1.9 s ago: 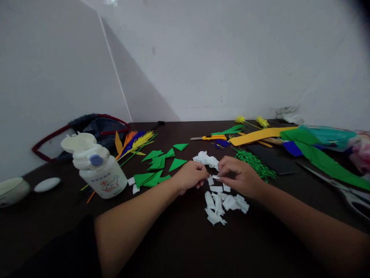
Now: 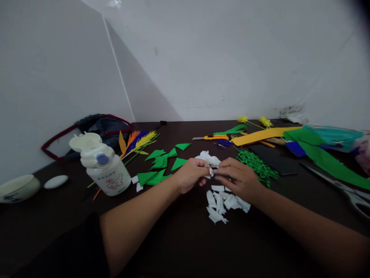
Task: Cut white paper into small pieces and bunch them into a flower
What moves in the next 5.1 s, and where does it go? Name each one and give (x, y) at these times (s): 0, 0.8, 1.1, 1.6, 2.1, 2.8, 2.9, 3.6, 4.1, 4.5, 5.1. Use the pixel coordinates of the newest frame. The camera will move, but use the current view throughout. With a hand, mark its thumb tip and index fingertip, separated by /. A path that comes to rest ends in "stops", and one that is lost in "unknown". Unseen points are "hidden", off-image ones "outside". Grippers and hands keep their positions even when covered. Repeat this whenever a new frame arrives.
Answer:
folded white paper square: (209, 174) (213, 177) (216, 176) (198, 194) (198, 194) (198, 194) (198, 194) (198, 194) (198, 194) (197, 196) (204, 199)
small white paper wad: hidden hidden hidden (217, 174) (215, 171) (216, 166) (217, 167) (220, 166) hidden hidden hidden
left hand: (213, 173)/(211, 174) (215, 178)/(215, 178) (216, 169)/(218, 177) (214, 175)/(219, 173) (218, 170)/(214, 167) (217, 164)/(213, 171) (219, 166)/(215, 172) (223, 167)/(217, 173) (208, 176)/(210, 179) (197, 200)/(200, 189) (206, 201)/(207, 192)
right hand: (219, 178)/(212, 174) (222, 178)/(218, 180) (222, 177)/(219, 177) (222, 183)/(217, 178) (218, 175)/(217, 174) (218, 171)/(214, 166) (220, 169)/(218, 169) (221, 170)/(217, 166) (222, 166)/(223, 169) (222, 164)/(227, 173) (222, 167)/(225, 172)

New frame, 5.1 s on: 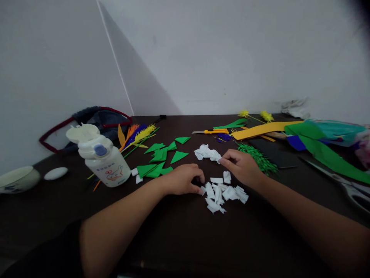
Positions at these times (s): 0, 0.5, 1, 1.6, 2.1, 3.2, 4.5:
folded white paper square: (202, 190) (205, 166) (209, 170) (211, 172) (209, 177) (193, 194) (193, 194)
left hand: (204, 192)/(205, 184) (208, 167)/(205, 170) (209, 166)/(209, 173) (211, 170)/(209, 174) (209, 173)/(207, 173) (212, 171)/(208, 173) (215, 175)/(218, 179)
right hand: (221, 160)/(224, 165) (217, 172)/(212, 169) (215, 172)/(211, 170) (216, 173)/(216, 174) (214, 176)/(215, 180) (215, 172)/(215, 170) (218, 162)/(224, 169)

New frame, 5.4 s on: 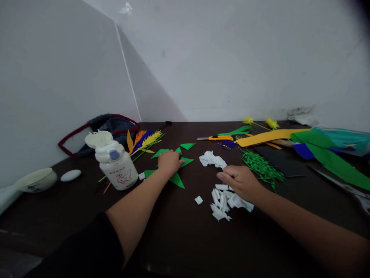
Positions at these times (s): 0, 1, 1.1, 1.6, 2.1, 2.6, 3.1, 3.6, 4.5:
green paper triangle: hidden (213, 172) (212, 175) (218, 177) (215, 180) (212, 184) (215, 188) (218, 179) (222, 182)
folded green paper triangle: (186, 161) (211, 174) (210, 177) (214, 181) (210, 184) (202, 182) (183, 168) stops
left hand: (184, 160)/(179, 160) (213, 174)/(210, 169) (214, 172)/(213, 172) (217, 172)/(215, 176) (215, 172)/(211, 178) (208, 169)/(205, 175) (214, 182)/(218, 173) (216, 171)/(214, 174) (217, 172)/(221, 174)
right hand: (218, 173)/(228, 185) (218, 172)/(217, 171) (221, 172)/(220, 173) (225, 173)/(223, 174) (223, 175)/(219, 172) (222, 181)/(214, 183) (223, 184)/(216, 186) (226, 167)/(228, 172) (217, 175)/(220, 167)

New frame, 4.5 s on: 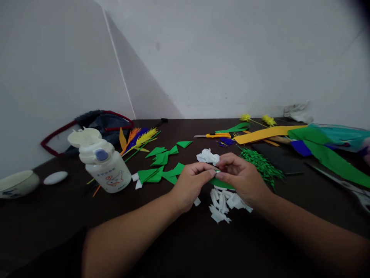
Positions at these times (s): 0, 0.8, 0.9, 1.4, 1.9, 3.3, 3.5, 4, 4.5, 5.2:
green paper triangle: (221, 183) (222, 183) (223, 184) (224, 183) (225, 184) (214, 179) (212, 176) stops
left hand: (216, 172)/(221, 174) (218, 172)/(221, 177) (218, 171)/(221, 176) (220, 176)/(224, 178) (222, 177)/(224, 176) (214, 177)/(217, 177) (214, 179)/(218, 181) (219, 178)/(220, 182) (213, 170)/(216, 177) (220, 180)/(220, 179)
right hand: (216, 176)/(219, 166) (222, 172)/(226, 173) (220, 176)/(224, 175) (220, 175)/(219, 167) (223, 175)/(223, 175) (221, 174)/(215, 173) (221, 175)/(218, 176) (222, 178)/(221, 177) (221, 171)/(214, 167) (222, 177)/(221, 177)

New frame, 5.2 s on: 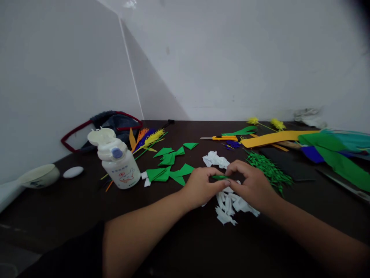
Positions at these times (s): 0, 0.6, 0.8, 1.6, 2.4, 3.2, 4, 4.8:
left hand: (228, 182)/(228, 181) (219, 170)/(220, 176) (221, 173)/(225, 177) (223, 175)/(226, 178) (225, 176)/(228, 181) (223, 181)/(224, 189) (220, 182)/(220, 187) (219, 183)/(215, 183)
right hand: (230, 179)/(229, 179) (231, 171)/(223, 167) (226, 173)/(219, 171) (231, 178)/(227, 177) (232, 178)/(224, 178) (229, 181)/(222, 181) (227, 182)/(220, 182) (224, 181)/(219, 181)

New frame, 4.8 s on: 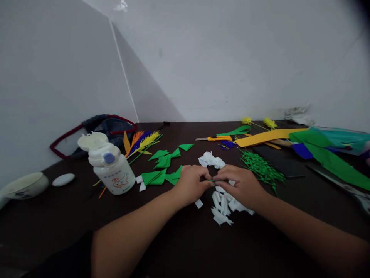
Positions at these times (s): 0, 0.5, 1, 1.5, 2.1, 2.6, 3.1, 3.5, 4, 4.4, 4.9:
green paper triangle: (213, 181) (216, 181) (213, 181) (213, 181) (213, 182) (217, 179) (216, 177) (214, 177) (217, 179) (218, 175) (225, 181)
left hand: (214, 183)/(211, 184) (215, 182)/(216, 187) (215, 184)/(207, 184) (211, 183)/(212, 189) (213, 183)/(207, 183) (217, 180)/(217, 187) (215, 181)/(212, 182) (214, 181)/(210, 180) (216, 183)/(213, 182) (221, 177)/(219, 184) (227, 186)/(223, 195)
right hand: (219, 182)/(214, 182) (221, 180)/(216, 182) (220, 182)/(217, 184) (219, 181)/(216, 183) (217, 181)/(215, 180) (221, 179)/(218, 178) (220, 177)/(217, 177) (219, 175)/(219, 179) (219, 171)/(230, 183) (222, 172)/(216, 170) (221, 171)/(232, 179)

